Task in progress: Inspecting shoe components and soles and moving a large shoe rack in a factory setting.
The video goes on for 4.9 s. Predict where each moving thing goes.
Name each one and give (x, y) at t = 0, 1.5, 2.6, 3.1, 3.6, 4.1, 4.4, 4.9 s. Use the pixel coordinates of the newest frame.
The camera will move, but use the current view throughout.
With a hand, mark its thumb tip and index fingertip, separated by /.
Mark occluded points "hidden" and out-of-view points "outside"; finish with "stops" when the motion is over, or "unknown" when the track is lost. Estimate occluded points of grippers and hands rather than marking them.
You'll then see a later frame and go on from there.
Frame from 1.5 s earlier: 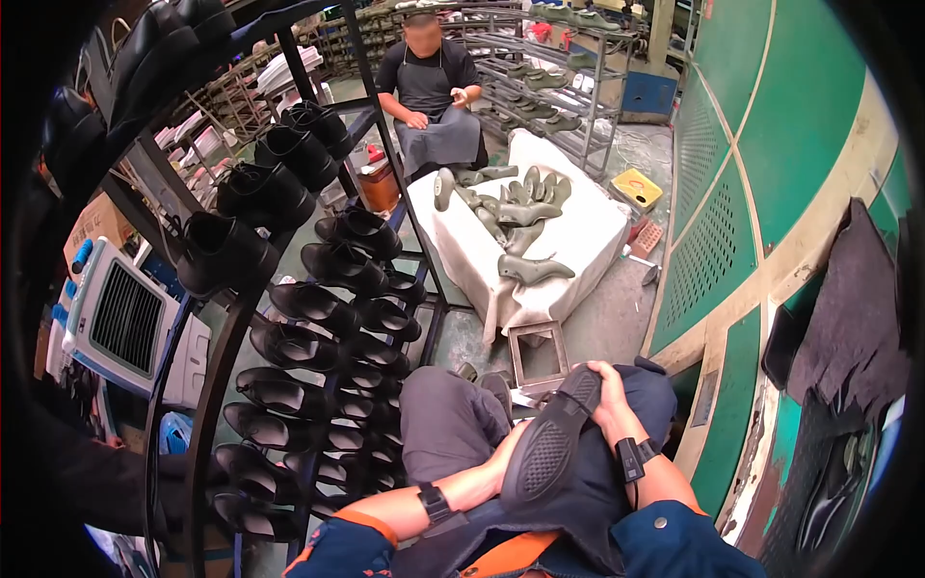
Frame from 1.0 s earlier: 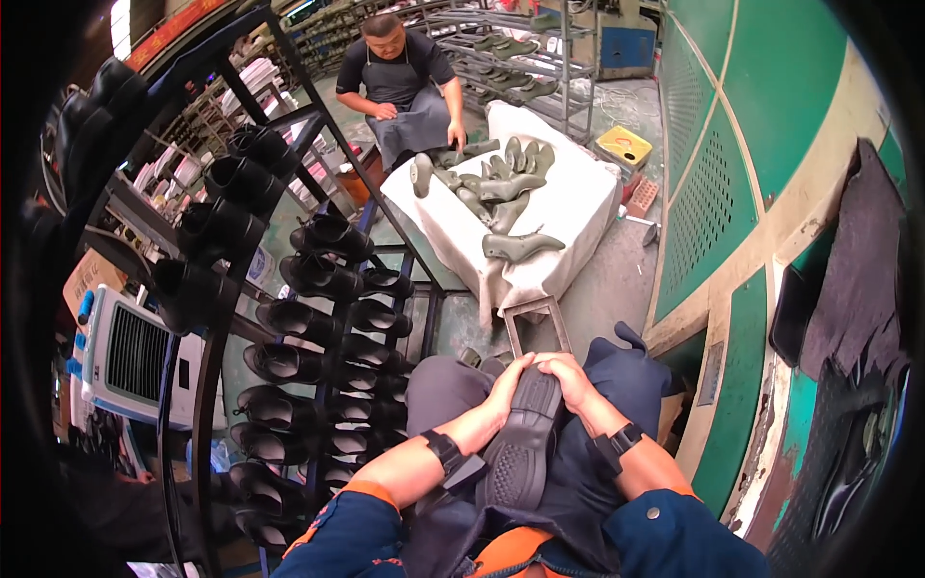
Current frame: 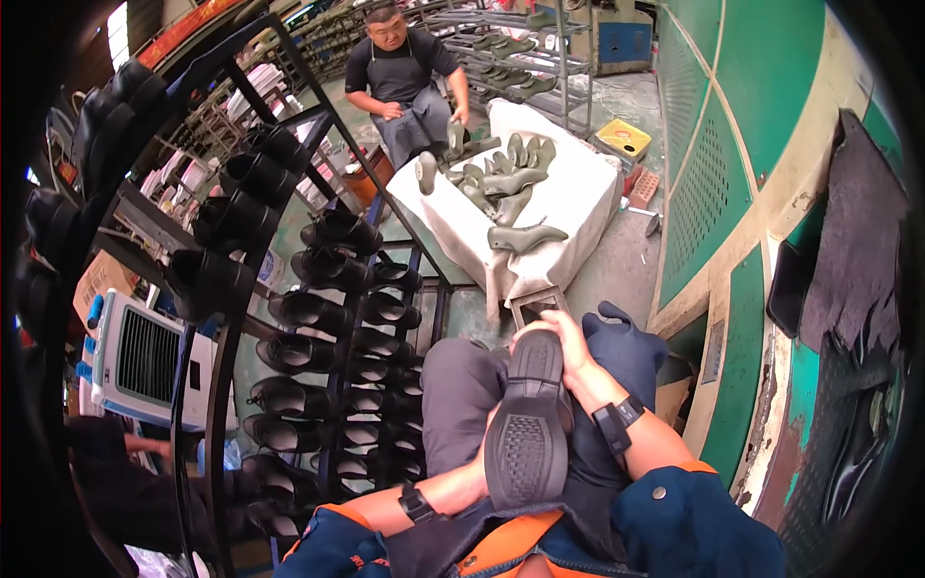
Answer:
black leather shoe: (528, 419) (380, 446) hidden hidden hidden hidden hidden hidden
T-shaped metal hook tool: hidden hidden hidden hidden (554, 402) (536, 373) (566, 340) (586, 278)
left hand: (509, 407)/(550, 411) (359, 476)/(358, 408) unknown
right hand: (550, 310)/(520, 337) (473, 337)/(462, 347) (579, 282)/(556, 265) (524, 337)/(508, 332) (486, 382)/(470, 373) (547, 371)/(550, 367) (595, 313)/(600, 307) (627, 295)/(622, 301)

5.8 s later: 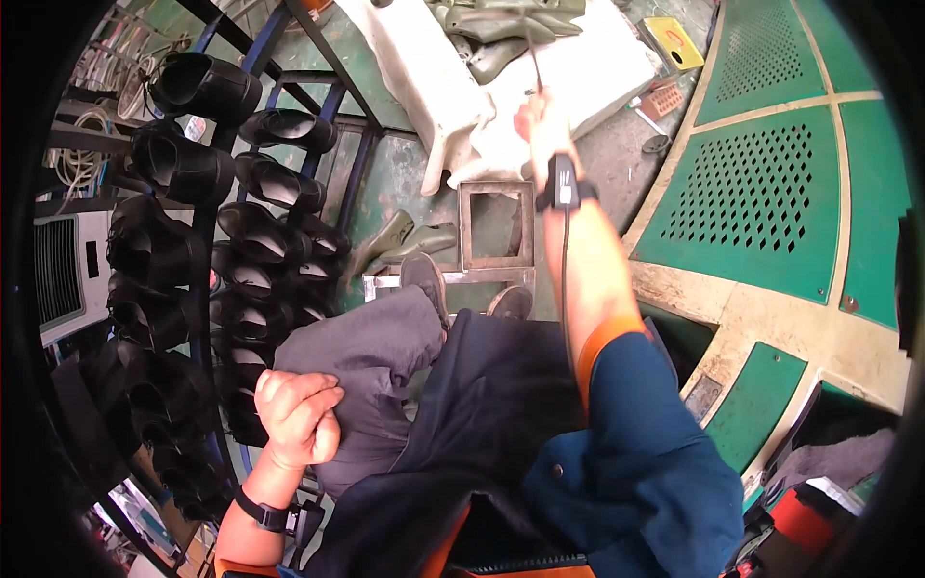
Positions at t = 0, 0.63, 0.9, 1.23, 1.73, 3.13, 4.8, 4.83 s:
T-shaped metal hook tool: (533, 61) (618, 196) (589, 235) (595, 237) (581, 211) stops
olive green shoe last: (384, 240) (384, 240) (384, 240) (384, 240) (384, 240) (409, 245) hidden hidden
left hand: (333, 404)/(341, 389) (329, 398)/(336, 387) (314, 406)/(322, 396) (331, 404)/(341, 390) (345, 272)/(355, 267) (401, 247)/(392, 236) (430, 267)/(427, 238) (428, 264)/(425, 236)
right hand: (559, 93)/(550, 104) (696, 221)/(688, 229) (653, 242)/(648, 245) (582, 244)/(574, 236) (558, 218)/(560, 202) (518, 122)/(525, 97) stops

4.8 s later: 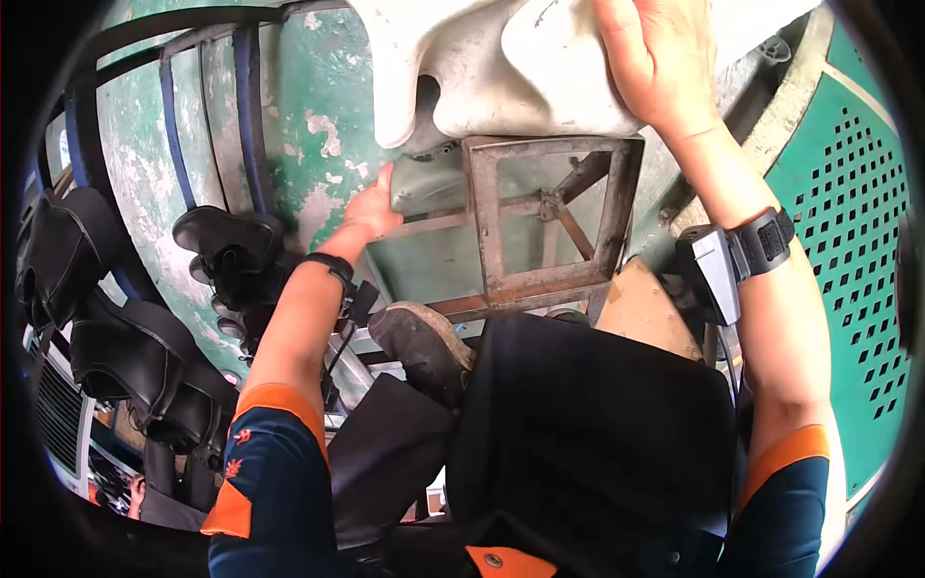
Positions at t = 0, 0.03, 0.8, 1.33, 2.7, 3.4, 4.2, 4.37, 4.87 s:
T-shaped metal hook tool: (686, 167) (686, 167) (686, 167) (686, 167) (651, 183) (614, 514) (522, 512) (536, 561) (550, 562)
right hand: outside outside (577, 3)/outside outside (702, 202)/(702, 204) (679, 470)/(686, 436) (563, 483)/(559, 460) (550, 537)/(547, 499) outside/(759, 566)

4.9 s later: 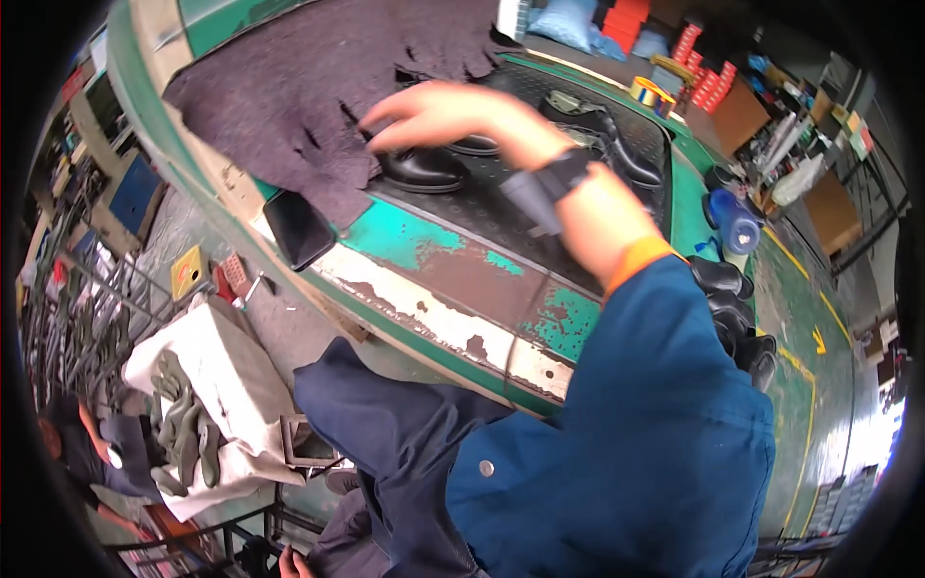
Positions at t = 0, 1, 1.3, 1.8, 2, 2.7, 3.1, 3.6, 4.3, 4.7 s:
black dress shoe on a last: (578, 144) (571, 156) (528, 124) (498, 93) stops
black dress shoe on a last: (419, 169) (419, 169) (419, 169) (419, 169) (419, 169) (420, 164) (354, 138) (374, 141) stops
black dress shoe on a last: (470, 144) (470, 144) (470, 144) (470, 144) (470, 144) (470, 144) (470, 144) (470, 144) (387, 118) (354, 110)
purple-grey leather flap: (303, 87) (303, 87) (303, 87) (269, 89) (272, 71) (293, 90) (293, 90) (260, 114) (280, 83) (280, 83)
left hand: (290, 549)/(287, 544) (294, 543)/(287, 538) (292, 558)/(286, 553) (287, 530)/(281, 528) (296, 553)/(289, 548) (297, 554)/(289, 550) (294, 545)/(286, 542) (301, 564)/(289, 558) (293, 543)/(288, 540) (298, 540)/(293, 538)
right hand: (379, 149)/(369, 125) (541, 139)/(565, 114) (527, 110)/(553, 97) (319, 31)/(332, 26) (275, 59)/(284, 50) (397, 158)/(412, 109) (334, 119)/(350, 95) (355, 32)/(357, 40) (364, 79)/(361, 86) (374, 109)/(376, 93)

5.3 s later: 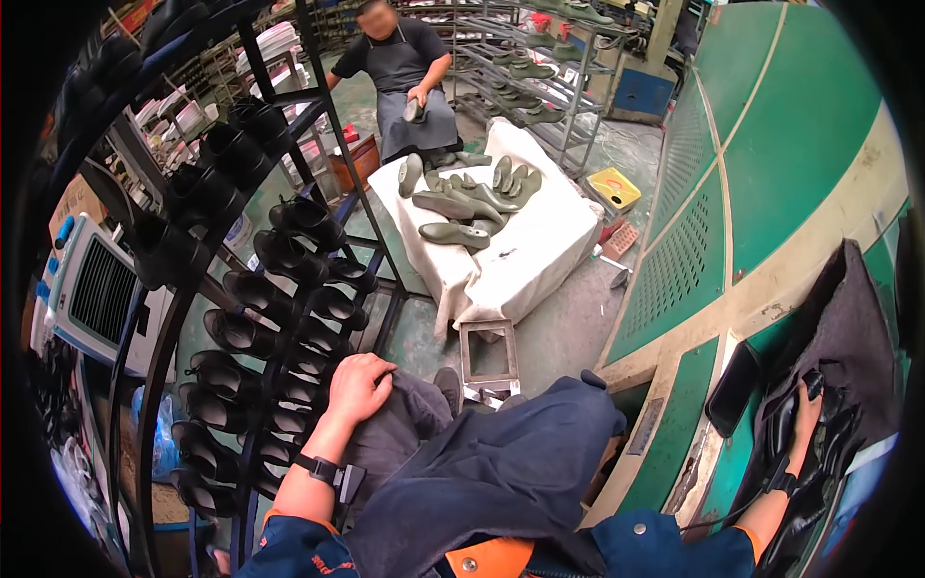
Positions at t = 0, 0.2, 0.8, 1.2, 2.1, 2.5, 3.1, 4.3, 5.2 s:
black dress shoe on a last: (812, 393) (806, 393) (799, 471) (796, 473) (796, 477) (818, 412) (798, 451) (805, 458) (805, 458)
left hand: (387, 377)/(391, 368) (389, 373)/(391, 364) (395, 357)/(396, 349) (393, 355)/(394, 347) unknown
right hand: (805, 383)/(814, 375) (800, 387)/(813, 375) (813, 456)/(820, 452) (801, 464)/(816, 456) (788, 477)/(822, 466) (797, 412)/(826, 404) (795, 445)/(820, 427) outside unknown

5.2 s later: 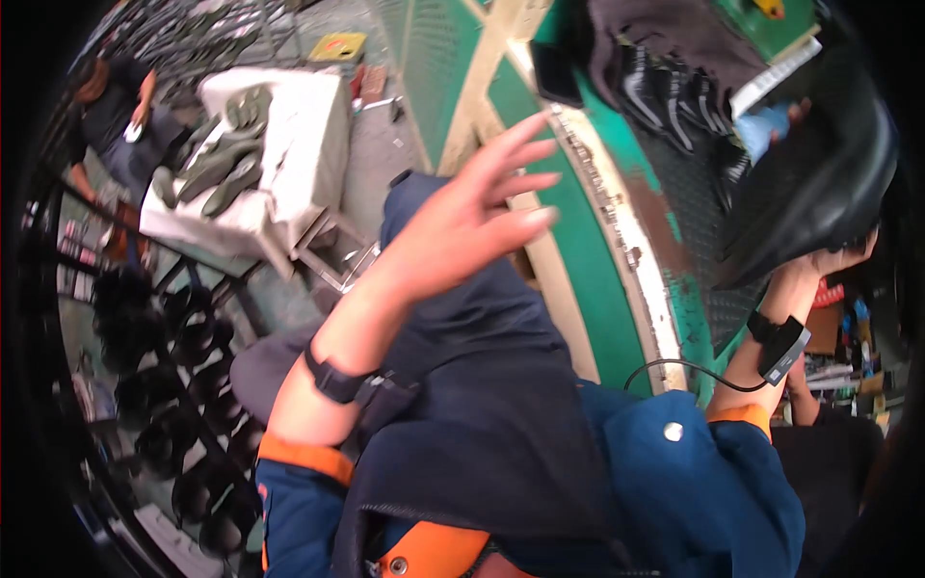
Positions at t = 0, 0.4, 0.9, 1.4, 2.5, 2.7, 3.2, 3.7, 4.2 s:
black dress shoe on a last: (812, 181) (425, 267) (380, 305) (362, 328) (368, 318) (363, 325) (366, 329) (338, 280) (353, 305)
left hand: (550, 217)/(535, 120) (432, 328)/(438, 287) (356, 314)/(370, 316) (308, 260)/(332, 262) (323, 253)/(343, 251) (298, 252)/(321, 248) (308, 261)/(337, 247) (280, 295)/(295, 252) (301, 330)/(324, 273)
right hand: (820, 199)/(788, 149) (448, 143)/(413, 155) (368, 214)/(361, 220) (340, 239)/(334, 244) (341, 236)/(331, 245) (331, 248)/(322, 264) (334, 264)/(324, 274) (338, 207)/(324, 232) (341, 207)/(323, 218)

